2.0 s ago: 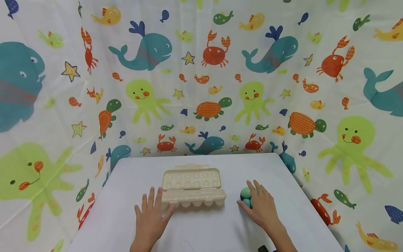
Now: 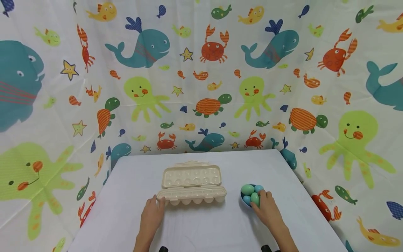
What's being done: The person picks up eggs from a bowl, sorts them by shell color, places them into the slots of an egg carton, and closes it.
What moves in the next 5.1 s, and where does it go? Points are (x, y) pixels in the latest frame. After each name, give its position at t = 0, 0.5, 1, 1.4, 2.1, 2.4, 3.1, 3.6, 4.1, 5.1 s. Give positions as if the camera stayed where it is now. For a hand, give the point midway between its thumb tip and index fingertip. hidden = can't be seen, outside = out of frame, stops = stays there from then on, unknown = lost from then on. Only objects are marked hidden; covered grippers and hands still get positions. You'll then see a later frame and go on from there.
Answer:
green egg: (255, 199) (255, 199) (254, 199) (254, 198) (254, 197) (254, 197) (235, 179) (208, 172) (174, 177) (163, 196)
left hand: (154, 198) (153, 197) (154, 198) (154, 204) (155, 210) stops
right hand: (253, 201) (253, 200) (252, 198) (252, 198) (252, 197) (252, 196) (233, 179) (203, 172) (170, 179) (159, 197)

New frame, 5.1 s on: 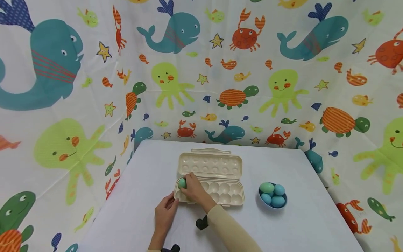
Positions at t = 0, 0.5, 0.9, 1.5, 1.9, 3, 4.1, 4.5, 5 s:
green egg: (266, 188) (266, 188) (266, 188) (266, 188) (266, 188) (266, 188) (264, 187) (263, 184) (256, 177)
right hand: (179, 184) (178, 185) (179, 185) (189, 174) (205, 168) (259, 180) (261, 187) (260, 184) (252, 177)

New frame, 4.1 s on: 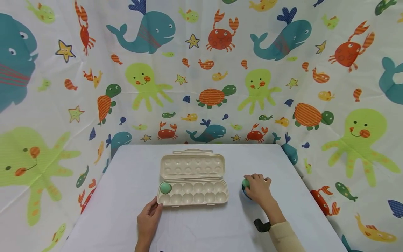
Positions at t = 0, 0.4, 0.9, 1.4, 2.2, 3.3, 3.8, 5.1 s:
green egg: (246, 183) (245, 180) (238, 174) (219, 169) (185, 177) (176, 187) stops
right hand: (243, 183) (242, 181) (234, 174) (215, 170) (180, 178) (171, 187) (171, 188) (189, 175)

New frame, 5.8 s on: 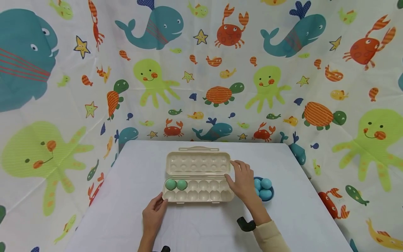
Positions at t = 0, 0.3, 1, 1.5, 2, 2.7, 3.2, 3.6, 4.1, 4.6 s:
blue egg: (266, 183) (265, 183) (264, 183) (264, 183) (264, 183) (264, 177) (249, 170) (230, 169) (205, 169) (181, 175)
right hand: (225, 169) (242, 170) (259, 177) (260, 182) (261, 183) (261, 177) (245, 170) (225, 168) (198, 170) (175, 176)

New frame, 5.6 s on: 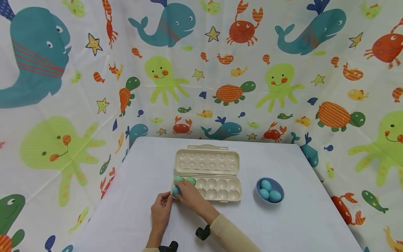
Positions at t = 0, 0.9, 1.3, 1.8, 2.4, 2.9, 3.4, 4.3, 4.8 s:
right hand: (173, 191) (173, 191) (173, 191) (175, 189) (193, 179) (216, 170) (241, 170) (263, 182) (263, 184)

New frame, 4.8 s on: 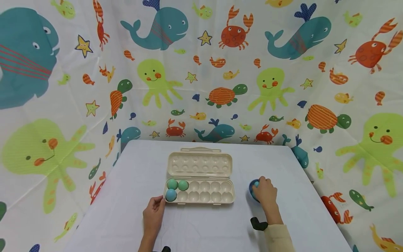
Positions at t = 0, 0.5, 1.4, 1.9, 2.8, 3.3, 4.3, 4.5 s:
blue egg: (256, 184) (257, 184) (258, 180) (249, 173) (198, 183) (184, 191) (182, 194) (182, 194)
right hand: (255, 185) (256, 185) (257, 179) (245, 171) (193, 184) (178, 191) (177, 195) (176, 195)

